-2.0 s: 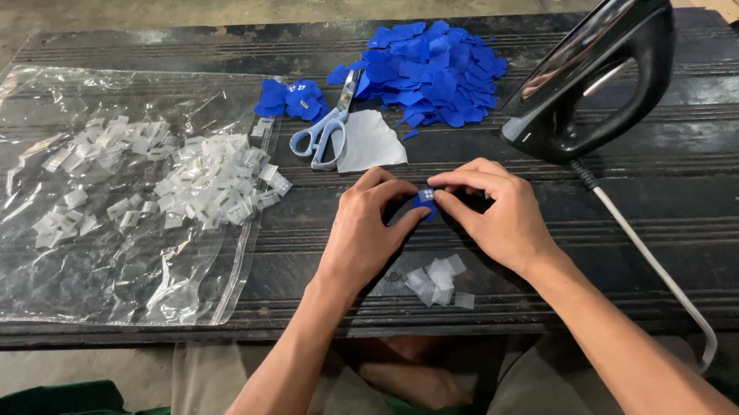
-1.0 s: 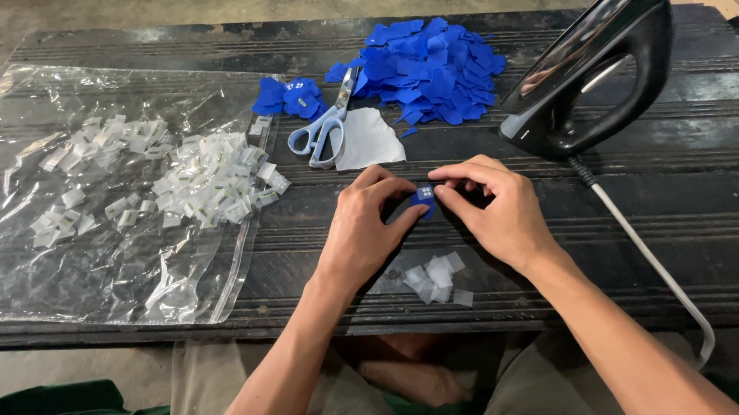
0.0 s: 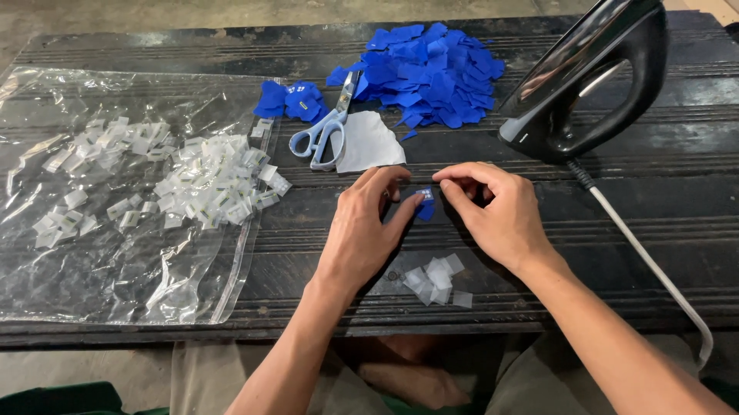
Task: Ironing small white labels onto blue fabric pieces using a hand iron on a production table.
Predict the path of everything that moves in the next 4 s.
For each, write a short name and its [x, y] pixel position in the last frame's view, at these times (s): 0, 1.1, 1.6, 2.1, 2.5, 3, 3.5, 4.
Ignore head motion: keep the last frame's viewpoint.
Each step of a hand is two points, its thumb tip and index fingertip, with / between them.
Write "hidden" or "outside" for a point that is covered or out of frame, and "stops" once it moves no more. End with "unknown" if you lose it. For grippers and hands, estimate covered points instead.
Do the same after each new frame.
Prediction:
white pressing sheet: [368, 143] [418, 169] [419, 181] [424, 185] [423, 187] [426, 200] stops
left hand: [419, 196]/[410, 174] [419, 206]/[432, 189] [424, 221]/[437, 213] [424, 223]/[436, 222] [425, 225]/[435, 227] [420, 212]/[401, 189] [414, 222]/[398, 191] [415, 223]/[401, 190]
right hand: [442, 184]/[435, 180] [472, 147]/[446, 177] [454, 173]/[455, 180] [459, 186]/[463, 191] [456, 193]/[460, 194] [457, 194]/[462, 194] [454, 188]/[462, 181] [441, 199]/[444, 192]

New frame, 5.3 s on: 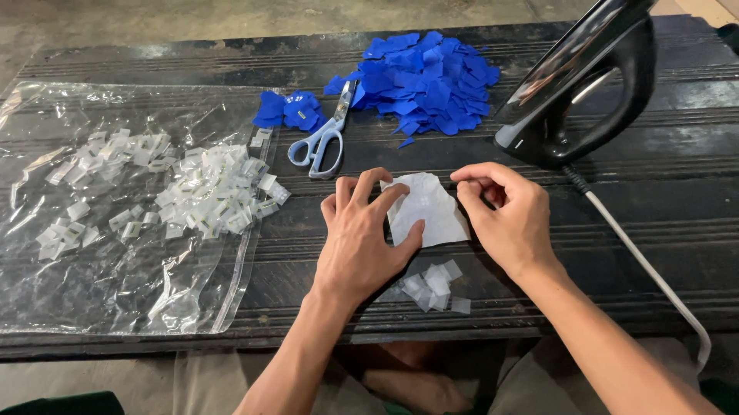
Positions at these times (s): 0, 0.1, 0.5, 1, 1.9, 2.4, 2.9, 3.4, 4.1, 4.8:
black hand iron: [580, 84] [580, 84] [580, 84] [584, 76] [553, 173] [556, 181] [546, 185] [550, 185] [545, 188] [547, 182]
right hand: [461, 185]/[453, 179] [467, 182]/[458, 175] [570, 144]/[598, 180] [629, 66]/[619, 100] [522, 101]/[547, 133] [506, 133]/[538, 144] [496, 141]/[530, 155] [505, 140]/[535, 156] [500, 144]/[531, 159] [501, 135]/[529, 150]

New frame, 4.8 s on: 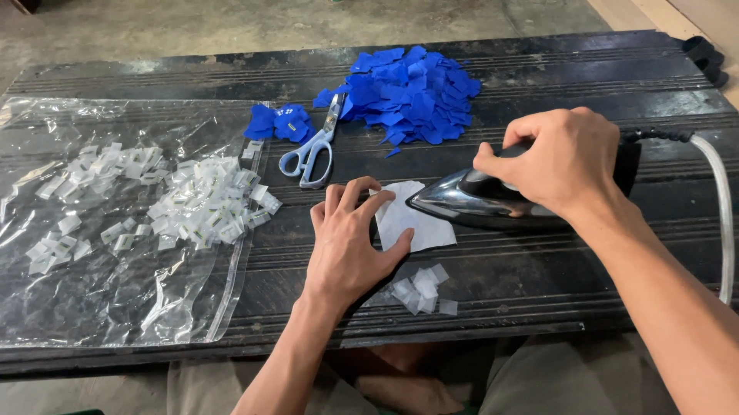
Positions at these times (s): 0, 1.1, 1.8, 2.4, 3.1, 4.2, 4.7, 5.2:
white pressing sheet: [411, 217] [411, 216] [411, 215] [414, 215] [405, 191] [355, 166] [351, 161] [344, 156]
black hand iron: [525, 188] [558, 91] stops
left hand: [411, 233]/[394, 200] [410, 232]/[392, 200] [411, 232]/[392, 200] [436, 261]/[415, 219] [391, 204]/[391, 197] [354, 196]/[359, 193] [339, 207]/[341, 195] [346, 203]/[330, 192]
right hand: [482, 144]/[508, 158] [631, 70]/[604, 95] [653, 81]/[636, 110] [440, 189]/[436, 173] [451, 190]/[443, 196] [425, 216]/[419, 222] stops

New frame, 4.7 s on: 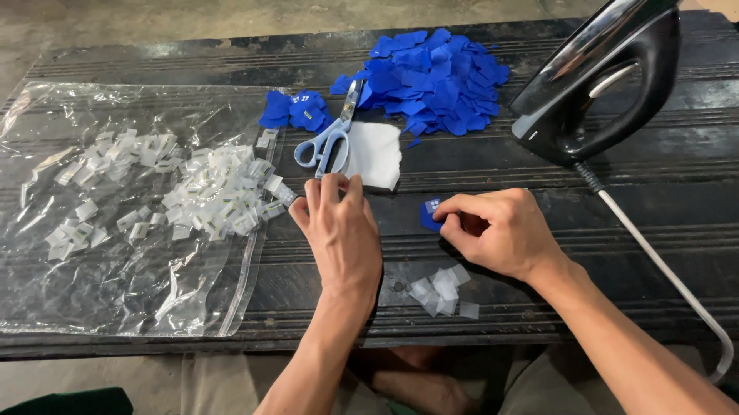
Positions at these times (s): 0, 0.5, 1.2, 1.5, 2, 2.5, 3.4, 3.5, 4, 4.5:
small blue fabric piece: [431, 214] [430, 217] [430, 214] [431, 213] [433, 215] [430, 213] [434, 193] [434, 192] [431, 188] [428, 195]
small translucent label film: [433, 206] [432, 207] [432, 205] [434, 203] [433, 203] [432, 204] [431, 187] stops
left hand: [356, 202]/[358, 189] [363, 198]/[347, 186] [369, 199]/[352, 178] [444, 227]/[432, 204] [441, 231]/[428, 221] [427, 224]/[426, 184] [423, 194]/[415, 177] [422, 195]/[414, 177] [423, 197]/[415, 173] [422, 202]/[415, 171]
right hand: [447, 214]/[441, 219] [448, 213]/[439, 220] [459, 202]/[443, 203] [469, 186]/[452, 185] [433, 209]/[435, 194] [437, 205]/[434, 191] [433, 200]/[434, 191] [435, 199]/[434, 188] [438, 196]/[437, 189] [435, 193]/[430, 194]

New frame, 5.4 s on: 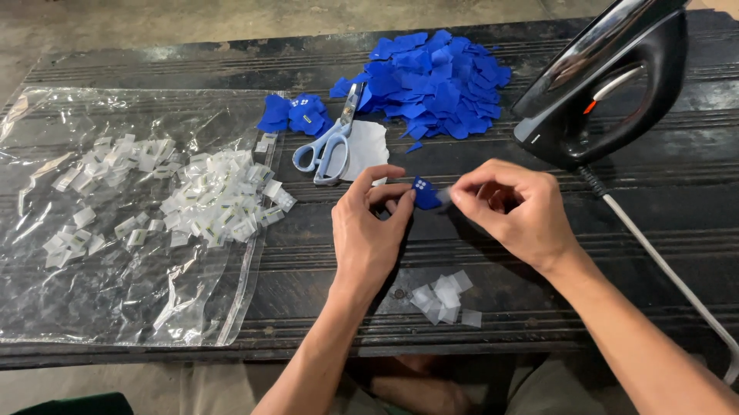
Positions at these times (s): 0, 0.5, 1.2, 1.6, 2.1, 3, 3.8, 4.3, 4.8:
small blue fabric piece: [425, 194] [424, 195] [426, 196] [425, 202] [419, 197] [396, 182] [341, 143] [311, 121] [311, 121]
small translucent label film: [445, 196] [447, 286] [445, 289] hidden hidden hidden hidden hidden hidden
left hand: [408, 197]/[405, 176] [407, 194]/[404, 178] [412, 197]/[414, 188] [412, 197]/[419, 187] [408, 192]/[409, 177] [384, 186]/[388, 175] [341, 100]/[347, 86] [426, 142]/[415, 131] [434, 152]/[431, 137]
right hand: [453, 191]/[455, 194] [454, 283]/[457, 280] [438, 234]/[447, 242] [463, 147]/[464, 180] [425, 182]/[426, 177] [424, 171]/[424, 176] [437, 174]/[431, 179] [439, 173]/[435, 174] [444, 164]/[435, 169]

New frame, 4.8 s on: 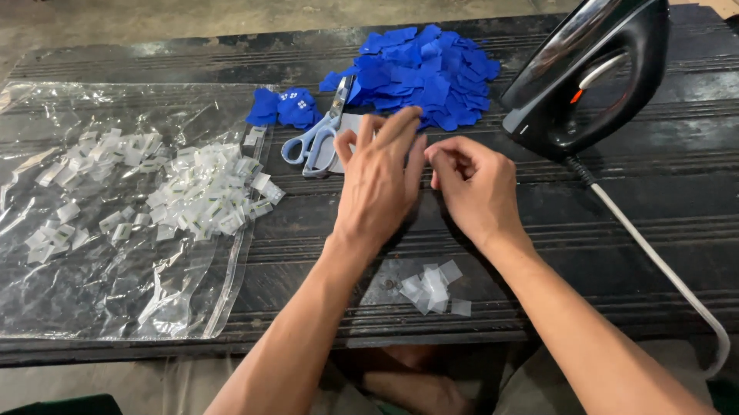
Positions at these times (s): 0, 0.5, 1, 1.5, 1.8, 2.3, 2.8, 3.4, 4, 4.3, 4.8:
small blue fabric piece: hidden [427, 175] [419, 195] [426, 189] [422, 185] [411, 180] [411, 173] [411, 171] [414, 188] [415, 203] [413, 205]
left hand: [422, 141]/[419, 126] [429, 203]/[433, 205] [415, 202]/[405, 183] [419, 200]/[417, 190] [412, 194]/[413, 184] [411, 195]/[407, 173] [400, 189]/[407, 171] [399, 189]/[405, 173] [386, 199]/[407, 190] [386, 205]/[409, 208] [416, 210]/[408, 199]
right hand: [432, 154]/[424, 159] [432, 159]/[429, 169] [423, 177]/[425, 181] [427, 171]/[426, 173] [431, 177]/[429, 167] [421, 183]/[416, 169] [421, 181]/[416, 160] [421, 180]/[416, 157] [432, 182]/[418, 172] [444, 177]/[428, 172] [448, 176]/[431, 172]

